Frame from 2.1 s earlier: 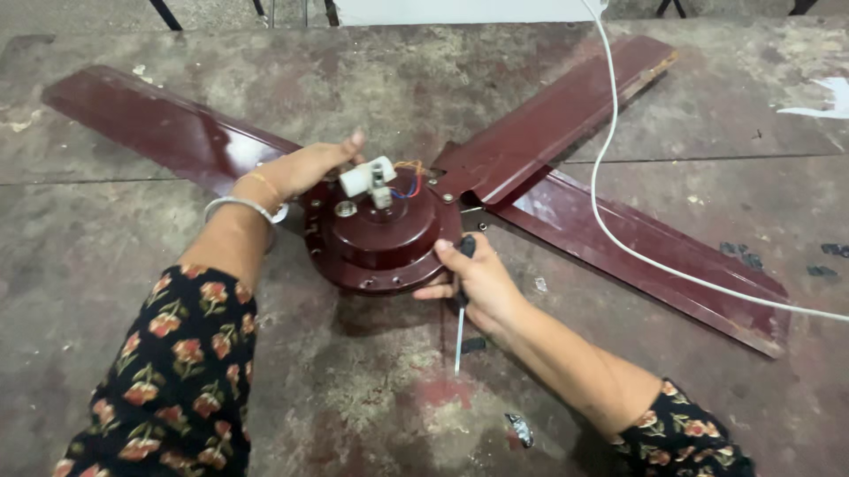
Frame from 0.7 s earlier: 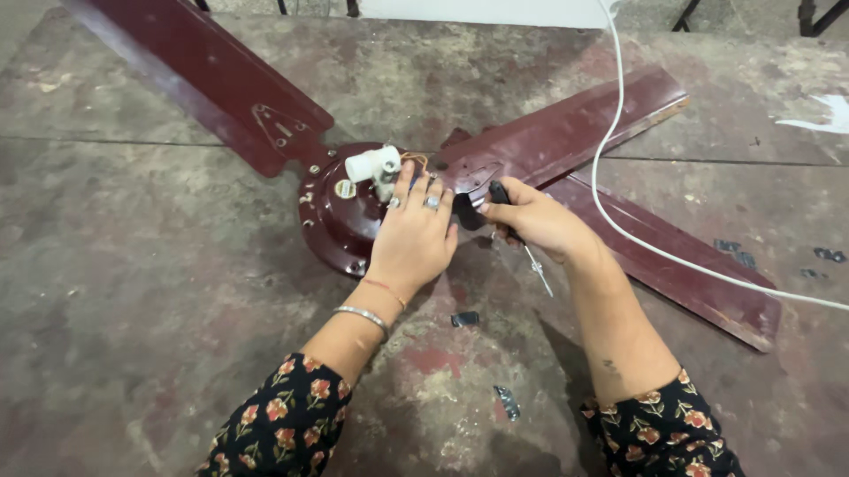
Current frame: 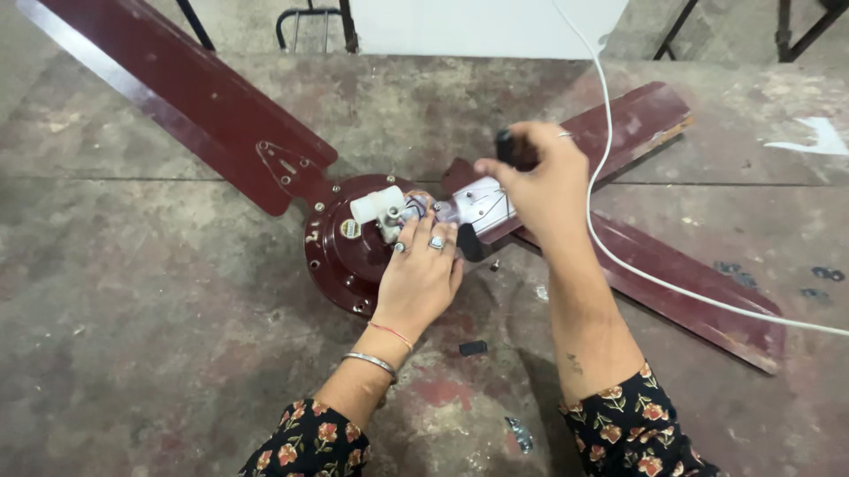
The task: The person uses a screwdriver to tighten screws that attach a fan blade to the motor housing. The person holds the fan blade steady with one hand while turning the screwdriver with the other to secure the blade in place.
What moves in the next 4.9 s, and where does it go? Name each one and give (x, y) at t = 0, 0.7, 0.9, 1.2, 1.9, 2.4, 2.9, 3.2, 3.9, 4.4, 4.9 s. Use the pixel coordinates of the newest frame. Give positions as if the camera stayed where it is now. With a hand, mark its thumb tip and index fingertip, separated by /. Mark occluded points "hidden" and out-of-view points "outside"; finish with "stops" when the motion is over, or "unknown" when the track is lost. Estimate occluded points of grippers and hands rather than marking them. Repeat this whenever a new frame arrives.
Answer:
black-handled screwdriver: (501, 154) (482, 156) (480, 158) (480, 157) (481, 155) (477, 156) (478, 158) (488, 159) (484, 157) stops
right hand: (481, 166)/(511, 140) (489, 143)/(505, 99) (486, 144)/(501, 102) (485, 142)/(500, 102) (475, 141)/(502, 106) (484, 152)/(490, 112) (472, 147)/(489, 117) (494, 137)/(499, 112) (488, 133)/(498, 99) (496, 136)/(518, 108) (508, 130)/(513, 108)

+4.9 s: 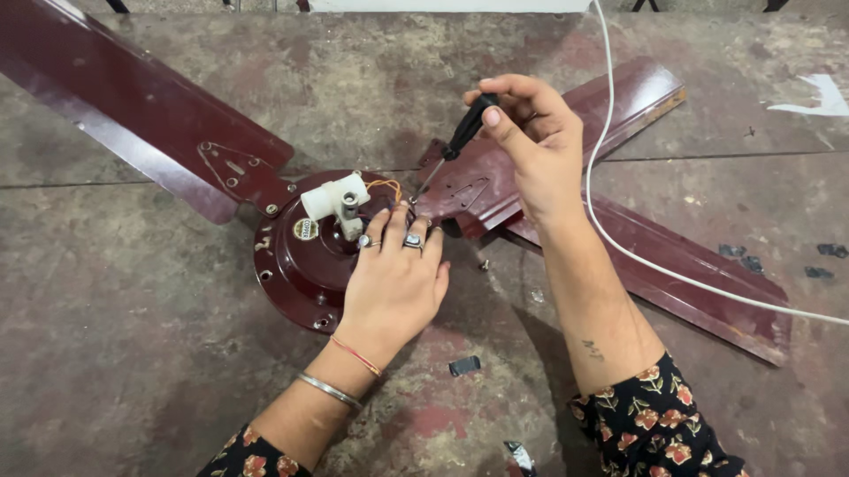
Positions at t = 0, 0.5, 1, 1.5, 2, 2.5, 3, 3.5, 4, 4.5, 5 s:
maroon ceiling fan: (337, 249) (340, 248) (341, 249) (340, 248) (341, 249) (340, 250) (340, 249) (341, 251) (341, 249) (349, 258) (347, 265)
left hand: (446, 266)/(432, 230) (442, 254)/(427, 224) (444, 256)/(430, 220) (442, 256)/(430, 218) (444, 257)/(430, 216) (445, 256)/(431, 209) (445, 257)/(429, 213) (445, 257)/(431, 213) (445, 257)/(431, 213) (453, 280)/(441, 230) (451, 282)/(439, 227)
right hand: (487, 115)/(492, 87) (485, 124)/(498, 102) (492, 118)/(493, 94) (502, 112)/(496, 91) (497, 121)/(489, 103) (494, 119)/(496, 92) (509, 110)/(519, 95) (509, 108)/(516, 92) (497, 116)/(510, 95) (509, 113)/(519, 89) (487, 125)/(494, 97)

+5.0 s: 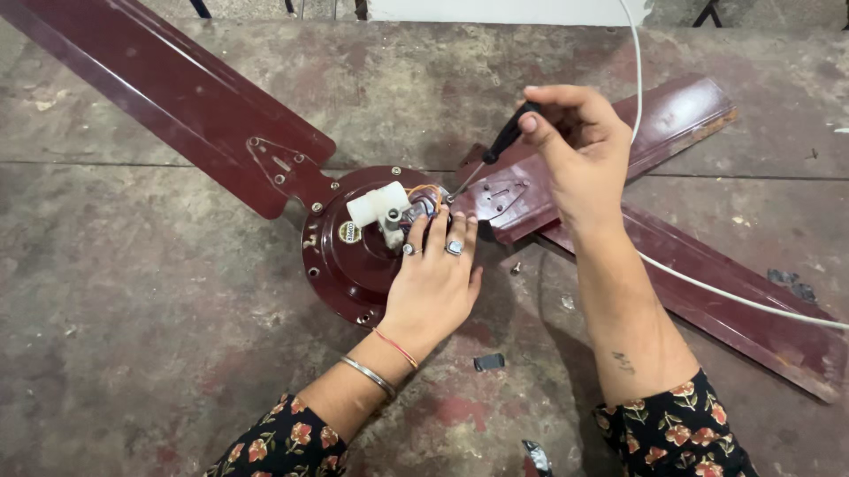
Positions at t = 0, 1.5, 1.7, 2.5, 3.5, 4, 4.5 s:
right hand: (523, 119)/(532, 92) (532, 112)/(541, 75) (516, 119)/(536, 89) (521, 116)/(539, 100) (522, 121)/(527, 93) (528, 123)/(530, 92) (524, 117)/(547, 104)

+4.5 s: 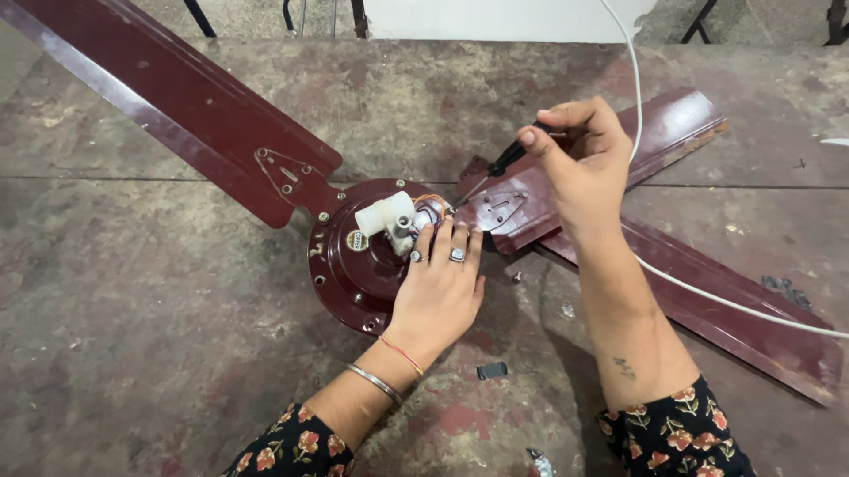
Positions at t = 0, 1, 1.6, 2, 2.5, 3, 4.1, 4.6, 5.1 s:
black-handled screwdriver: (501, 164) (500, 165) (499, 151) (493, 138) (503, 168) (498, 169) stops
left hand: (480, 280)/(472, 230) (481, 281)/(470, 232) (479, 267)/(470, 227) (432, 203)/(437, 189) (401, 215)/(393, 205) (479, 267)/(469, 225) stops
right hand: (525, 130)/(547, 118) (525, 136)/(537, 115) (533, 118)/(524, 91) (522, 105)/(512, 82) (537, 147)/(529, 123) (538, 143)/(530, 119) (512, 151)/(518, 122) (514, 150)/(519, 128) (524, 152)/(528, 116)

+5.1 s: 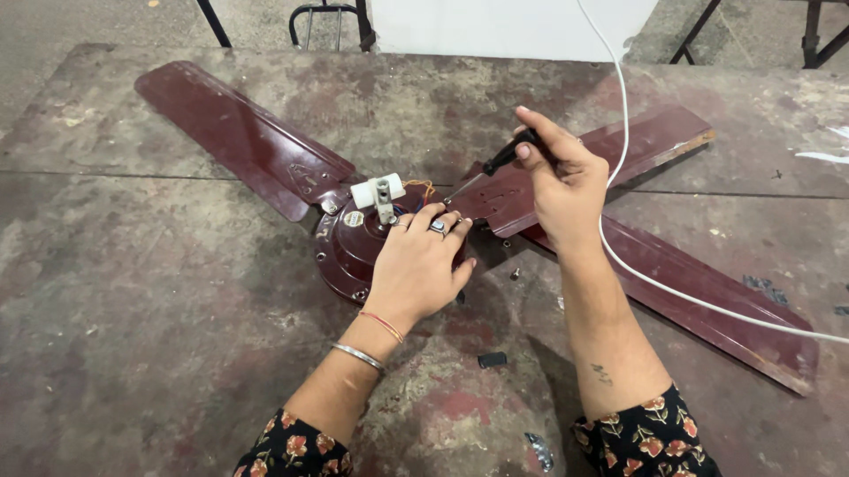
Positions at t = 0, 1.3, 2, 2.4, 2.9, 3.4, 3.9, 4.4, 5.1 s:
black-handled screwdriver: (492, 164) (491, 160) (481, 161) (490, 160) (495, 163) (488, 162) (522, 145) (506, 158) (507, 162)
right hand: (520, 149)/(523, 114) (510, 147)/(533, 123) (504, 148)/(515, 127) (519, 143)/(527, 118) (521, 141)/(539, 124) (520, 146)/(516, 119) (563, 117)/(572, 99) (538, 131)/(543, 107) (538, 130)/(542, 107)

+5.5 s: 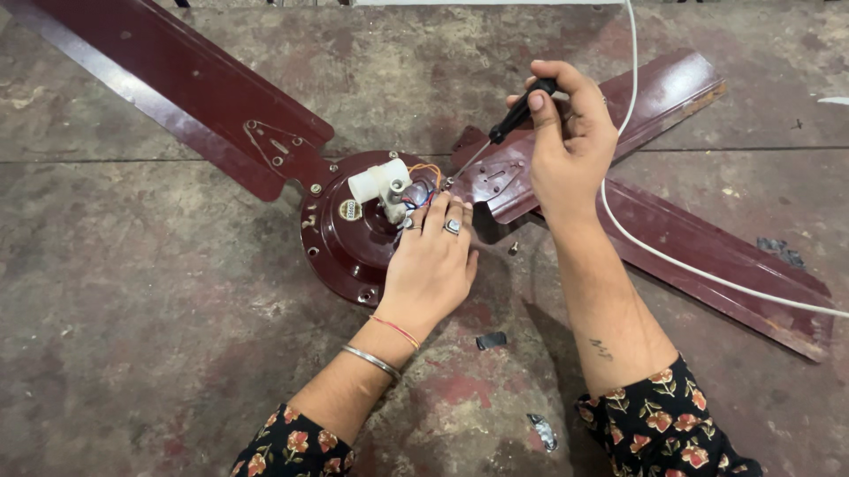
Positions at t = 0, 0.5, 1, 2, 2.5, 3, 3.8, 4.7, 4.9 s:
right hand: (535, 94)/(538, 67) (532, 95)/(536, 69) (524, 91)/(530, 76) (521, 92)/(539, 74) (514, 103)/(543, 78) (520, 101)/(537, 69) (524, 105)/(537, 74) (519, 96)/(547, 66) (510, 101)/(546, 75)

